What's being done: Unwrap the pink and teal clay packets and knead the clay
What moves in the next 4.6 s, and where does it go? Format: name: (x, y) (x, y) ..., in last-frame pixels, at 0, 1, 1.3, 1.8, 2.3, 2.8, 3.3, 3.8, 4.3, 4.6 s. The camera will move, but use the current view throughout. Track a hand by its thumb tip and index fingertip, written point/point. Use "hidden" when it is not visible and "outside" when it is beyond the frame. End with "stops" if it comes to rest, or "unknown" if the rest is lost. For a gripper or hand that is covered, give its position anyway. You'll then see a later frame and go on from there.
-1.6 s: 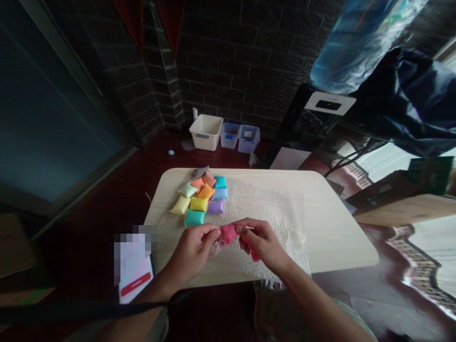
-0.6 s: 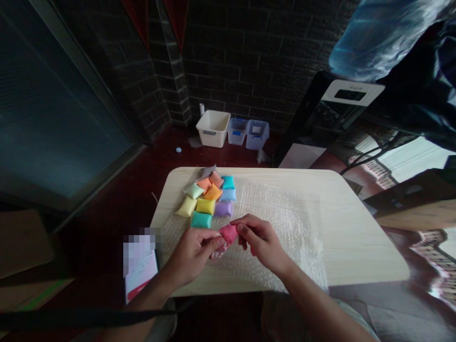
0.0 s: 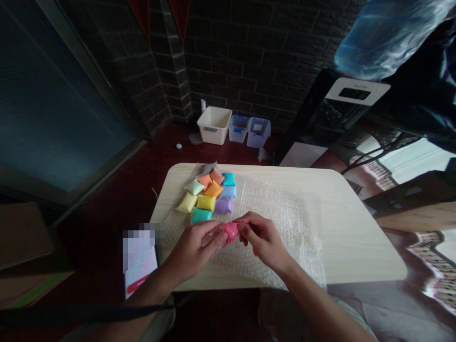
pink clay: (230, 231) (229, 232) (231, 233) (231, 229) (230, 230) (230, 232) (233, 231) (233, 229) (236, 235) (239, 230)
left hand: (228, 234)/(227, 240) (222, 233)/(223, 239) (227, 237)/(216, 243) (229, 233)/(225, 246) (227, 227)/(214, 245) (228, 234)/(218, 243) (224, 230)/(226, 246) (226, 228)/(225, 243) (226, 232)/(218, 241) (226, 228)/(228, 232)

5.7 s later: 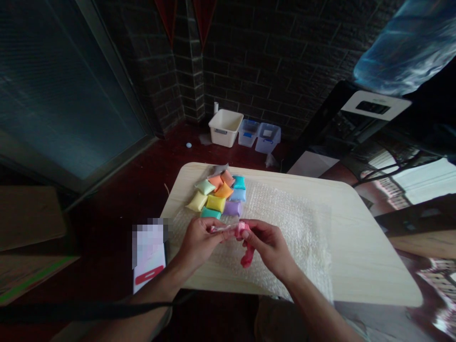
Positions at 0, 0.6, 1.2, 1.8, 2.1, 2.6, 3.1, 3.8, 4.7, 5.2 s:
pink clay: (247, 240) (251, 238) (251, 237) (250, 235) (250, 234) (259, 233) (263, 232) (268, 230) stops
clear plastic wrapper: (227, 229) (235, 228) (233, 229) (230, 227) (234, 227) (233, 221) (235, 218) (240, 221) (237, 211) (239, 212)
left hand: (237, 231)/(227, 238) (233, 225)/(233, 227) (233, 228)/(234, 227) (239, 231)/(238, 224) (235, 227)/(237, 231) (230, 218)/(232, 224) (229, 218)/(235, 226) (236, 229)/(231, 226) (231, 220)/(230, 224) (227, 220)/(228, 227)
right hand: (243, 231)/(236, 226) (245, 229)/(243, 228) (248, 223)/(245, 225) (252, 219)/(245, 216) (247, 223)/(243, 219) (262, 212)/(253, 213) (259, 218)/(256, 214) (253, 221)/(261, 226) (243, 227)/(248, 228) (247, 229)/(253, 232)

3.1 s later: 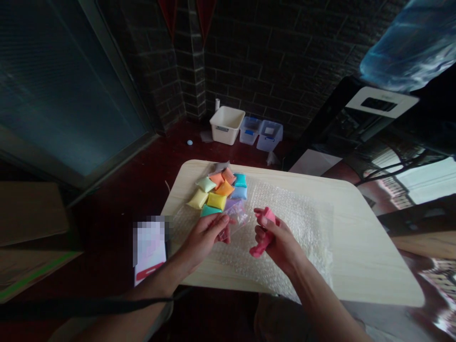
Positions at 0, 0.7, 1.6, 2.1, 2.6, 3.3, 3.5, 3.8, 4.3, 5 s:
clear plastic wrapper: (237, 216) (241, 219) (239, 209) (240, 210) (239, 219) (236, 233) (236, 242) (236, 239) (221, 219) (198, 167)
left hand: (230, 216)/(236, 224) (237, 227)/(232, 224) (232, 218)/(231, 222) (228, 218)/(229, 225) (234, 226)/(234, 232) (235, 224)/(233, 235) (236, 225)/(235, 227) (237, 226)/(234, 231) (216, 205)/(216, 210) (190, 156)/(190, 157)
right hand: (261, 217)/(257, 212) (254, 220)/(263, 224) (244, 225)/(249, 227) (248, 227)/(254, 230) (247, 226)/(253, 228) (246, 222)/(252, 228) (245, 224)/(251, 230) (242, 224)/(251, 230) (251, 216)/(253, 223) (267, 206)/(257, 209)

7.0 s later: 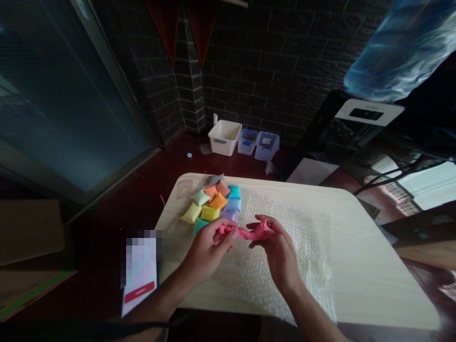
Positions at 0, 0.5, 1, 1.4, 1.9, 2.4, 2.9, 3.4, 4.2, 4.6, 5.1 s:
pink clay: (247, 233) (237, 234) (237, 238) (244, 237) (253, 239) (255, 231) (231, 243) (216, 237) (237, 227) (241, 228) (244, 231)
left hand: (240, 233)/(238, 231) (229, 237)/(230, 228) (237, 245)/(237, 228) (240, 251)/(242, 224) (235, 237)/(235, 226) (233, 230)/(234, 223) (225, 220)/(235, 218) (219, 209)/(222, 225) (235, 223)/(242, 214) (246, 237)/(241, 213) (233, 223)/(237, 210)
right hand: (266, 228)/(257, 219) (264, 226)/(247, 223) (253, 229)/(242, 221) (237, 242)/(241, 219) (254, 227)/(244, 223) (257, 214)/(253, 218) (223, 238)/(223, 235) (268, 216)/(249, 208) (233, 239)/(232, 212) (250, 235)/(247, 203) (254, 231)/(252, 216)

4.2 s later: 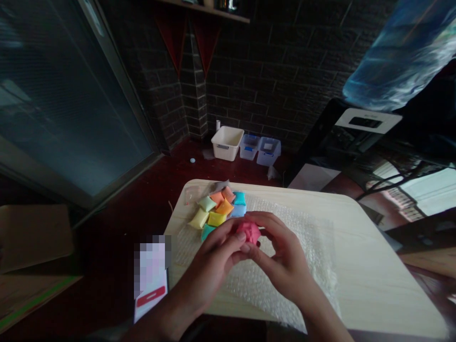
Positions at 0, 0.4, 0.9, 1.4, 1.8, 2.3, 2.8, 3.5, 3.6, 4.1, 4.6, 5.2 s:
pink clay: (248, 233) (252, 234) (256, 237) (277, 217) (300, 226) (300, 230) (256, 233) (250, 241) (250, 240) (252, 238) (253, 236) (247, 238)
left hand: (247, 230)/(252, 221) (257, 243)/(251, 219) (245, 229)/(247, 217) (211, 202)/(248, 207) (210, 207)/(235, 221) (219, 214)/(226, 233) (249, 229)/(254, 221) (257, 242)/(253, 240) (256, 238)/(253, 236) (265, 248)/(259, 234) (261, 247)/(256, 229) (260, 247)/(252, 231)
right hand: (245, 244)/(243, 219) (261, 241)/(257, 211) (265, 237)/(262, 223) (288, 213)/(276, 204) (306, 214)/(287, 210) (305, 217)/(285, 211) (262, 241)/(262, 213) (258, 245)/(257, 231) (258, 246)/(255, 224) (261, 237)/(258, 229) (264, 224)/(257, 228) (256, 235)/(252, 229)

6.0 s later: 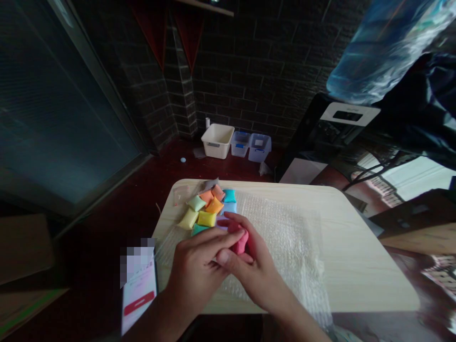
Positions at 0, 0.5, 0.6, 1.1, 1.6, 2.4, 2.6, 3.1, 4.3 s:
pink clay: (239, 239) (256, 235) (257, 233) (244, 229) (218, 242) (226, 236) (236, 231) stops
left hand: (243, 249)/(248, 232) (231, 231)/(230, 215) (234, 233)/(233, 219) (234, 224)/(243, 224) (216, 214)/(224, 222) (214, 210)/(232, 221) (230, 227)/(237, 219) (239, 235)/(239, 228) (242, 237)/(242, 227)
right hand: (222, 254)/(228, 214) (245, 217)/(241, 223) (248, 213)/(245, 224) (249, 220)/(236, 219) (235, 243)/(221, 219) (220, 255)/(218, 219) (230, 242)/(231, 218) (230, 247)/(236, 235) (242, 233)/(238, 236)

